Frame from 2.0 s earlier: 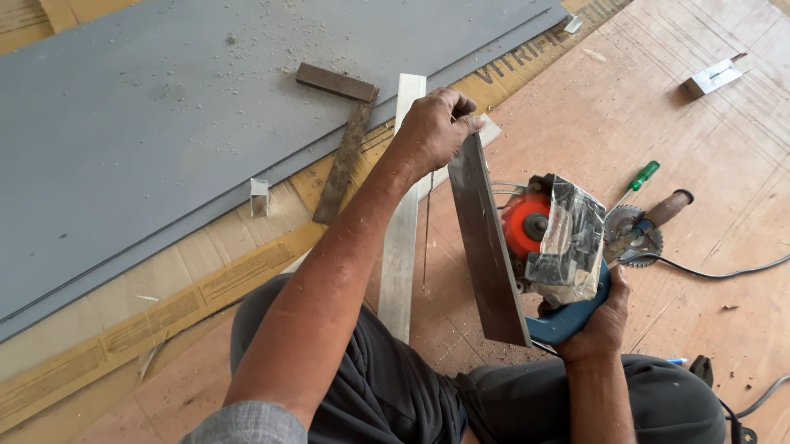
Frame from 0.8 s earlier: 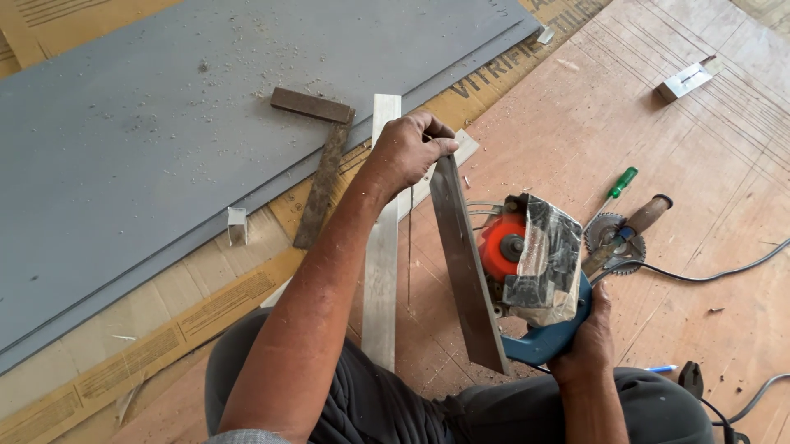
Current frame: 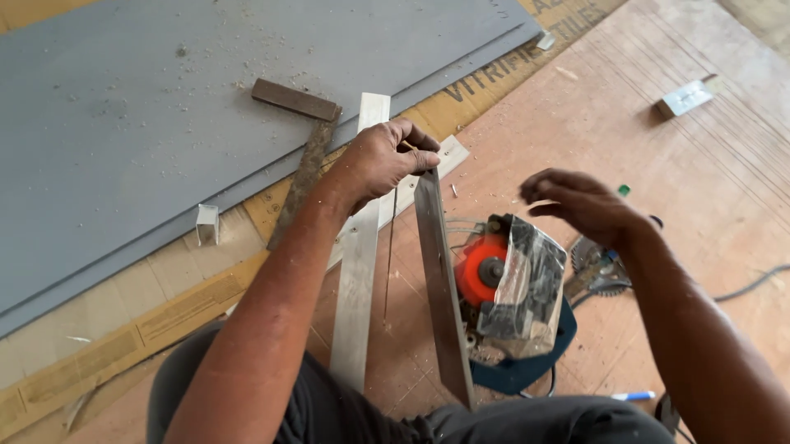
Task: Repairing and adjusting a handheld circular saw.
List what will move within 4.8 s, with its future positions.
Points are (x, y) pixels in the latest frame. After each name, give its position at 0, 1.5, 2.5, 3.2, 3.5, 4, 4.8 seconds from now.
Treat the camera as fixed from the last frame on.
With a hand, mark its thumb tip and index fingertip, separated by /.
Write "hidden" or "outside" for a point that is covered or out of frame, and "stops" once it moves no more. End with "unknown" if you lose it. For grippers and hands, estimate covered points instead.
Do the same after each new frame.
blue circular saw with orange blade and brown base plate: (499, 291) (508, 292) (508, 293) (509, 295) (512, 296) (515, 292) (509, 291)
right hand: (545, 184)/(528, 188) (487, 212)/(485, 220) (478, 184)/(465, 207) (461, 186)/(445, 208) (460, 215)/(432, 212) (466, 208)/(456, 204) (494, 172)/(467, 192)

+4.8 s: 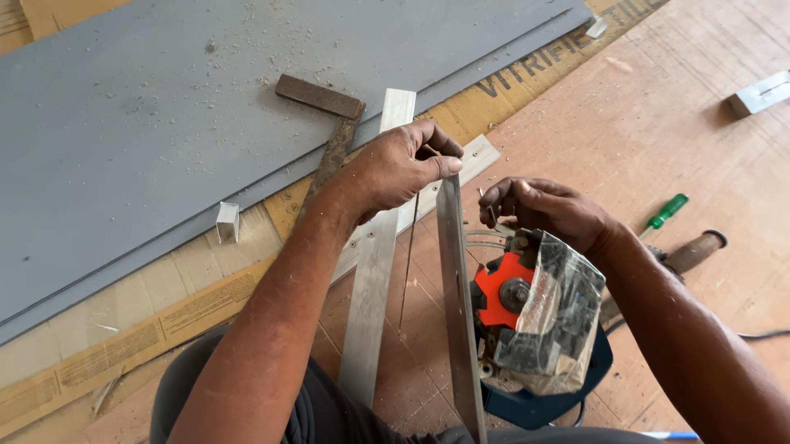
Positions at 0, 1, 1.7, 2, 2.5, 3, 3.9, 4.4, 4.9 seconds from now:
blue circular saw with orange blade and brown base plate: (525, 314) (517, 317) (528, 318) (531, 318) (535, 323) stops
left hand: (462, 166)/(455, 159) (451, 164)/(450, 162) (480, 155)/(471, 164) (538, 186)/(518, 187) (545, 204)/(534, 201) (542, 205)/(534, 202) (549, 207)/(538, 205) stops
right hand: (519, 182)/(488, 203) (584, 194)/(537, 197) (642, 368)/(583, 334) (640, 367)/(582, 339) (628, 361)/(589, 347) (624, 357)/(594, 343) (630, 359)/(598, 345) (628, 357)/(598, 341) (622, 356)/(592, 341)

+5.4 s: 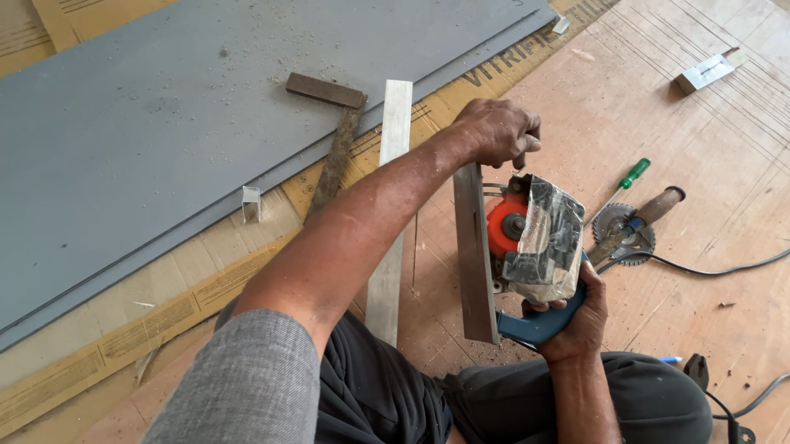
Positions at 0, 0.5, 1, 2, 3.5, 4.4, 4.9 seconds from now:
blue circular saw with orange blade and brown base plate: (523, 247) (522, 246) (519, 248) (512, 249) (507, 247) stops
left hand: (540, 144)/(532, 147) (549, 153)/(541, 152) (558, 148)/(549, 151) (581, 136)/(558, 146) (564, 140)/(540, 150) (552, 128)/(527, 137) (580, 143)/(549, 151)
right hand: (589, 265)/(566, 256) (586, 266)/(564, 258) (582, 268)/(560, 261) (576, 268)/(553, 264) (570, 268)/(547, 265) stops

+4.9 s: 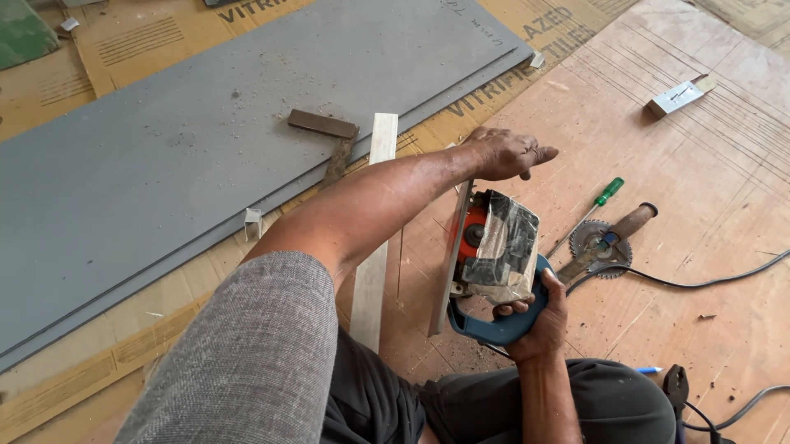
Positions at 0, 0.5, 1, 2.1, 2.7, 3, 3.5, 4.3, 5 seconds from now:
left hand: (553, 157)/(531, 166) (551, 157)/(530, 166) (509, 147)/(497, 150) (537, 159)/(501, 170) (487, 144)/(465, 149) (464, 166)/(446, 170) (468, 177)/(459, 171) (527, 196)/(521, 196) (532, 236)/(537, 221)

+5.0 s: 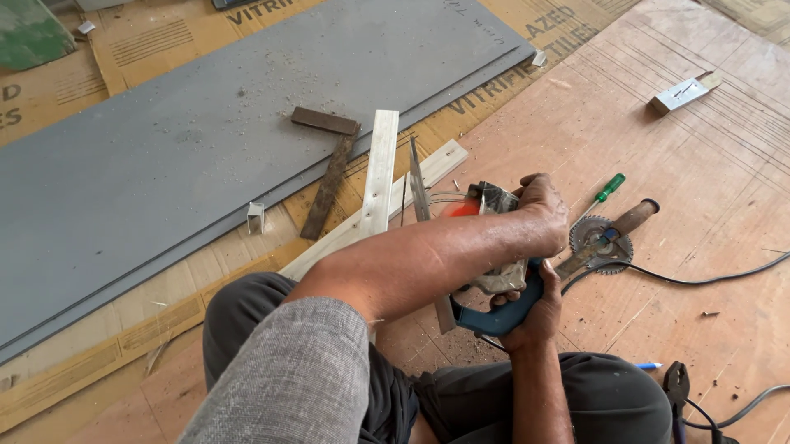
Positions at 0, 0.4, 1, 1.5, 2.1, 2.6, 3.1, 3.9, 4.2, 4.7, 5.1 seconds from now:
blue circular saw with orange blade and brown base plate: (489, 269) (488, 270) (488, 266) (483, 251) (469, 244) (469, 237) (488, 208) (456, 233) (453, 232) (458, 239) (449, 238)
left hand: (528, 236)/(533, 220) (534, 235)/(538, 217) (520, 236)/(535, 216) (597, 131)/(558, 98) (408, 127)/(401, 134) (396, 133)/(405, 151) (420, 131)/(419, 134) (408, 114)/(413, 139) (415, 120)/(420, 140) (413, 117)/(419, 135) (407, 117)/(415, 134)
right hand: (548, 261)/(525, 264) (547, 261)/(526, 264) (546, 261)/(525, 259) (547, 262)/(521, 259) (547, 258)/(517, 255) (552, 261)/(518, 249) (557, 228)/(532, 217) (523, 267)/(503, 261) (513, 207)/(513, 202) (493, 198)/(484, 190) (485, 206)/(477, 199)

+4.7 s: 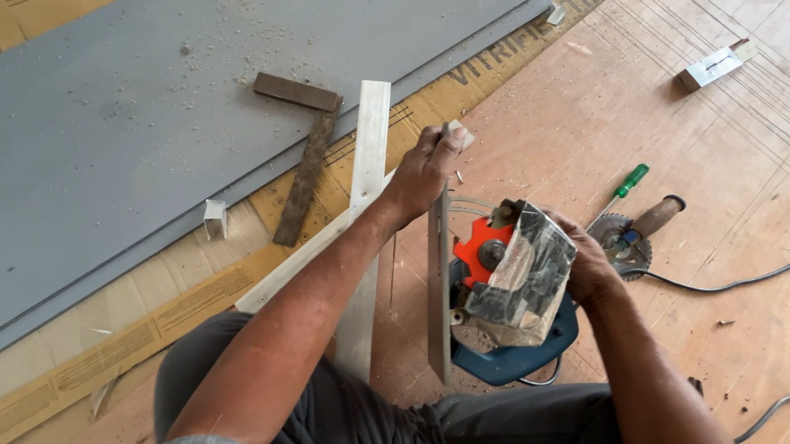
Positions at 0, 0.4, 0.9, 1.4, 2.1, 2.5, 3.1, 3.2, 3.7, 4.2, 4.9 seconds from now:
blue circular saw with orange blade and brown base plate: (501, 277) (493, 279) (492, 278) (500, 285) (498, 267) (513, 268) (512, 271) (515, 272) (525, 270) (531, 279) (527, 290)
left hand: (459, 130)/(455, 145) (453, 130)/(451, 144) (453, 127)/(454, 146) (458, 130)/(458, 148) (458, 126)/(459, 140) (483, 138)/(482, 128) (499, 145)/(494, 128) (503, 144)/(498, 129) (493, 145)/(491, 131) (471, 241)/(466, 226) (482, 264)/(482, 246)
right hand: (539, 223)/(525, 210) (532, 236)/(519, 224) (546, 238)/(528, 249) (552, 230)/(532, 226) (546, 186)/(526, 187) (543, 197)/(521, 193) (539, 199)/(520, 193) (544, 199)/(525, 192) (543, 195)/(529, 189) (532, 223)/(531, 199) (511, 233)/(519, 216)

